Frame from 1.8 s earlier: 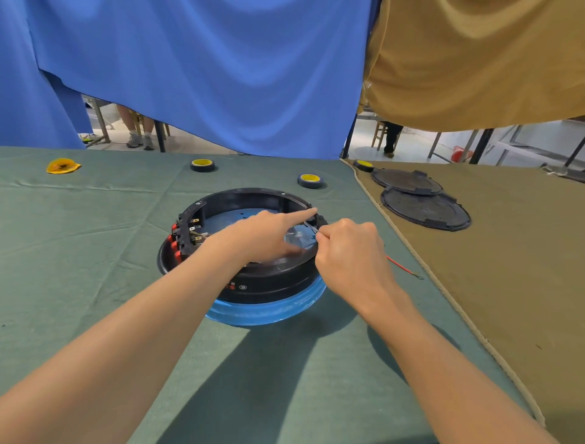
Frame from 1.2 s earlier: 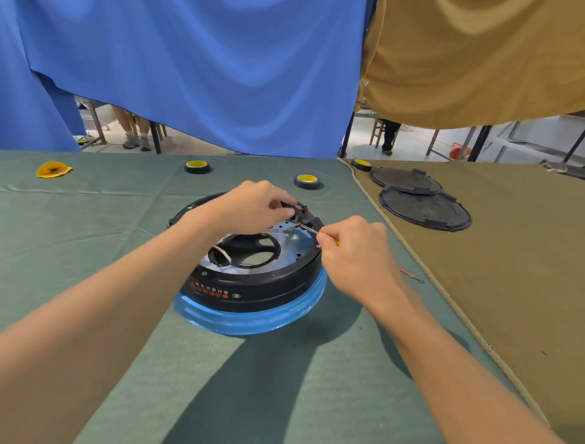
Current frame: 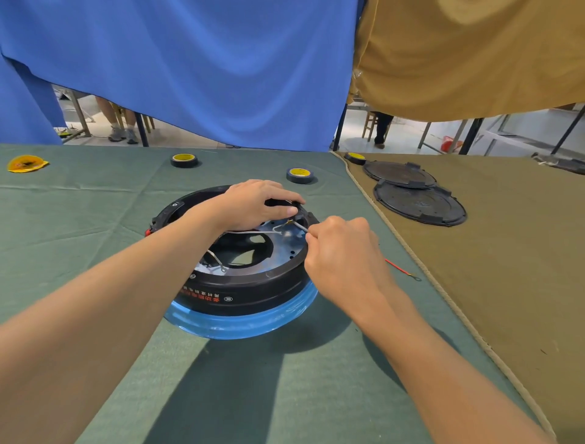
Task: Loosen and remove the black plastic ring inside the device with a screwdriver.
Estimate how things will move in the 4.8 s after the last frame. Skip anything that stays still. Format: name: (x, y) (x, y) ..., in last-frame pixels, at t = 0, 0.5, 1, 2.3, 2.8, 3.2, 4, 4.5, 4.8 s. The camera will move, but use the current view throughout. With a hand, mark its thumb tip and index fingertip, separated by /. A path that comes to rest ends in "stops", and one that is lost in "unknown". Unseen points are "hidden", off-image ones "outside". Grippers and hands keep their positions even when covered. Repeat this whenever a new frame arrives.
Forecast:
left hand: (295, 205)/(305, 201) (295, 205)/(304, 201) (294, 205)/(303, 202) (280, 225)/(281, 233) stops
right hand: (310, 230)/(321, 246) (313, 226)/(333, 250) (326, 229)/(338, 247) (311, 227)/(327, 250) (311, 231)/(326, 251) (330, 230)/(344, 240) (320, 229)/(337, 250) (325, 232)/(312, 246) (324, 227)/(338, 247)

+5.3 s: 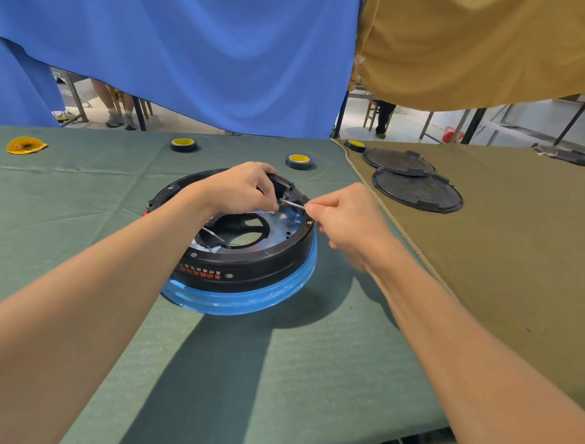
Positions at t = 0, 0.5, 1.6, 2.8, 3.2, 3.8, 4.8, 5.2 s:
round black and blue device: (233, 240) (233, 240) (234, 241) (236, 243) (233, 245) (232, 246) (220, 239) (214, 227)
yellow-handled screwdriver: (306, 208) (310, 209) (304, 210) (239, 199) (227, 196) (298, 114) (376, 204) (323, 221)
white wire with brass terminals: (214, 234) (214, 234) (214, 234) (214, 234) (203, 237) (233, 125) (352, 232) hidden
left hand: (274, 206)/(273, 216) (273, 207)/(272, 216) (272, 206)/(271, 215) (171, 204)/(193, 198) (175, 202)/(183, 176) (222, 196)/(218, 194) (295, 247)/(274, 232) (233, 254)/(261, 227)
right hand: (319, 212)/(310, 224) (320, 211)/(309, 219) (310, 205)/(323, 230) (234, 206)/(242, 205) (215, 212)/(224, 214) (273, 133)/(277, 143) (365, 217)/(375, 220) (304, 216)/(311, 228)

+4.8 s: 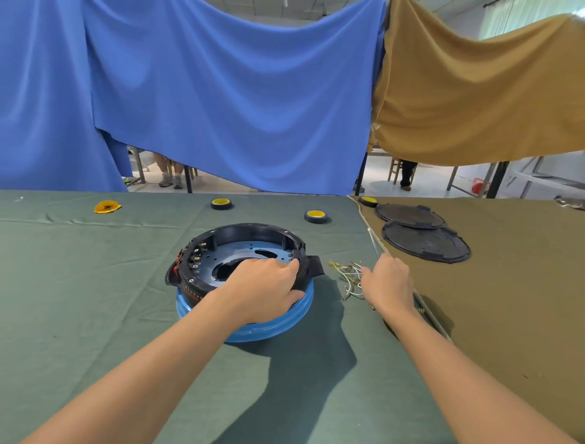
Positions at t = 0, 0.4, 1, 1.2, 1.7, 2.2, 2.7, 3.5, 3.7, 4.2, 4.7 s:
round black and blue device: (243, 279) (240, 269) stops
yellow-handled screwdriver: (378, 254) (327, 267) (313, 291) (311, 286) (303, 285) (299, 279) (314, 291) (310, 275) (305, 279) (294, 240) (357, 261)
small black power socket: (298, 255) (298, 255) (298, 255) (298, 255) (298, 255) (266, 262) (269, 260) (275, 258) (275, 256) (266, 255) (337, 277)
left hand: (302, 288)/(287, 275) (253, 292)/(277, 270) (285, 274)/(266, 262) (284, 273)/(261, 267) (283, 274)/(259, 271) (288, 265)/(274, 260) (285, 253)/(279, 262) (287, 266)/(266, 270) (287, 256)/(258, 270) (285, 256)/(274, 263) (290, 265)/(278, 277)
right hand: (367, 265)/(378, 268) (311, 262)/(318, 273) (307, 290)/(310, 306) (302, 281)/(307, 297) (298, 277)/(307, 290) (301, 277)/(306, 298) (311, 285)/(317, 307) (311, 272)/(315, 296) (304, 275)/(308, 298) (270, 246)/(283, 261) (341, 264)/(360, 276)

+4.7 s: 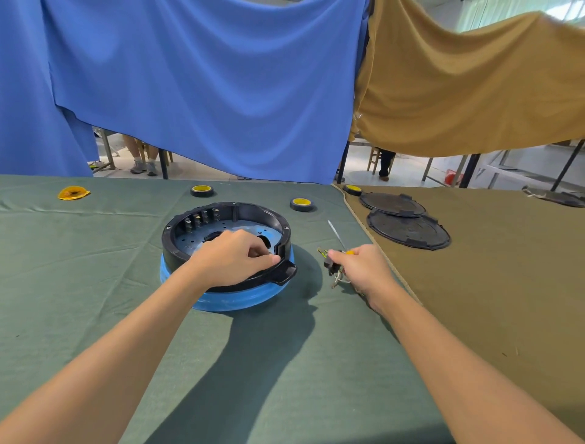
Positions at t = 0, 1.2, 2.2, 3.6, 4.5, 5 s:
round black and blue device: (228, 255) (230, 263) (258, 275) (274, 277) stops
yellow-handled screwdriver: (346, 249) (303, 247) (262, 247) (270, 259) stops
left hand: (279, 254)/(267, 266) (249, 239)/(252, 246) (202, 240)/(198, 235) (216, 248)/(227, 234) stops
right hand: (330, 251)/(349, 264) (279, 255)/(302, 266) (251, 243)/(256, 251) (255, 255)/(266, 272) (253, 256)/(265, 273) (250, 256)/(261, 273)

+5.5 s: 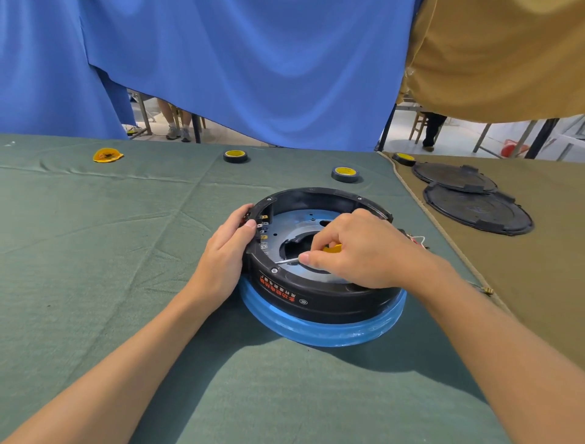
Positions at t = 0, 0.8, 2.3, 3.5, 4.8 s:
round black and blue device: (322, 265) (324, 265) (325, 271) (316, 264) (302, 250)
yellow-handled screwdriver: (317, 254) (313, 252) (307, 234) (306, 243) (279, 290)
left hand: (255, 221)/(269, 208) (255, 222)/(267, 207) (258, 225)/(273, 209) (237, 244)/(232, 237) (218, 255)/(234, 251)
right hand: (296, 248)/(314, 267) (295, 247)/(316, 266) (288, 232)/(318, 255) (288, 238)/(313, 259) (285, 301)/(289, 304)

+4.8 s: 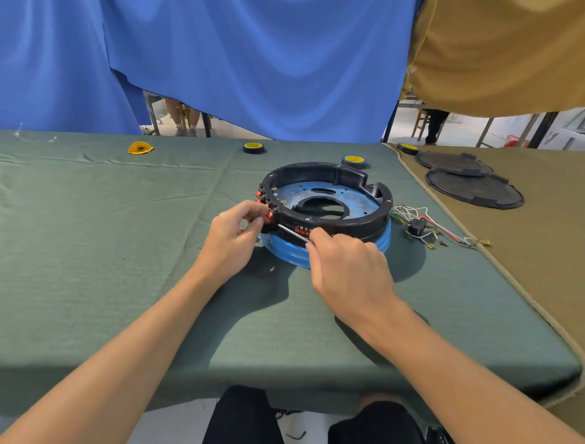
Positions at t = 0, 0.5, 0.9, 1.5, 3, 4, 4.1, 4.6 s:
round black and blue device: (325, 212) (327, 210) (328, 210) (310, 203) stops
yellow-handled screwdriver: (309, 241) (299, 234) (300, 232) (337, 241) (337, 237) (322, 232) (303, 230) (312, 237)
left hand: (256, 219)/(271, 212) (271, 226)/(277, 213) (281, 230)/(284, 218) (284, 226)/(283, 212) (287, 194)/(301, 201) (286, 191)/(302, 200) (288, 193)/(302, 201) (292, 198)/(301, 196)
right hand: (315, 249)/(318, 252) (322, 249)/(310, 238) (333, 261)/(319, 261) (328, 236)/(327, 250) (327, 235)/(329, 249) (316, 229)/(322, 244) (306, 226)/(316, 242) (306, 232)/(310, 251)

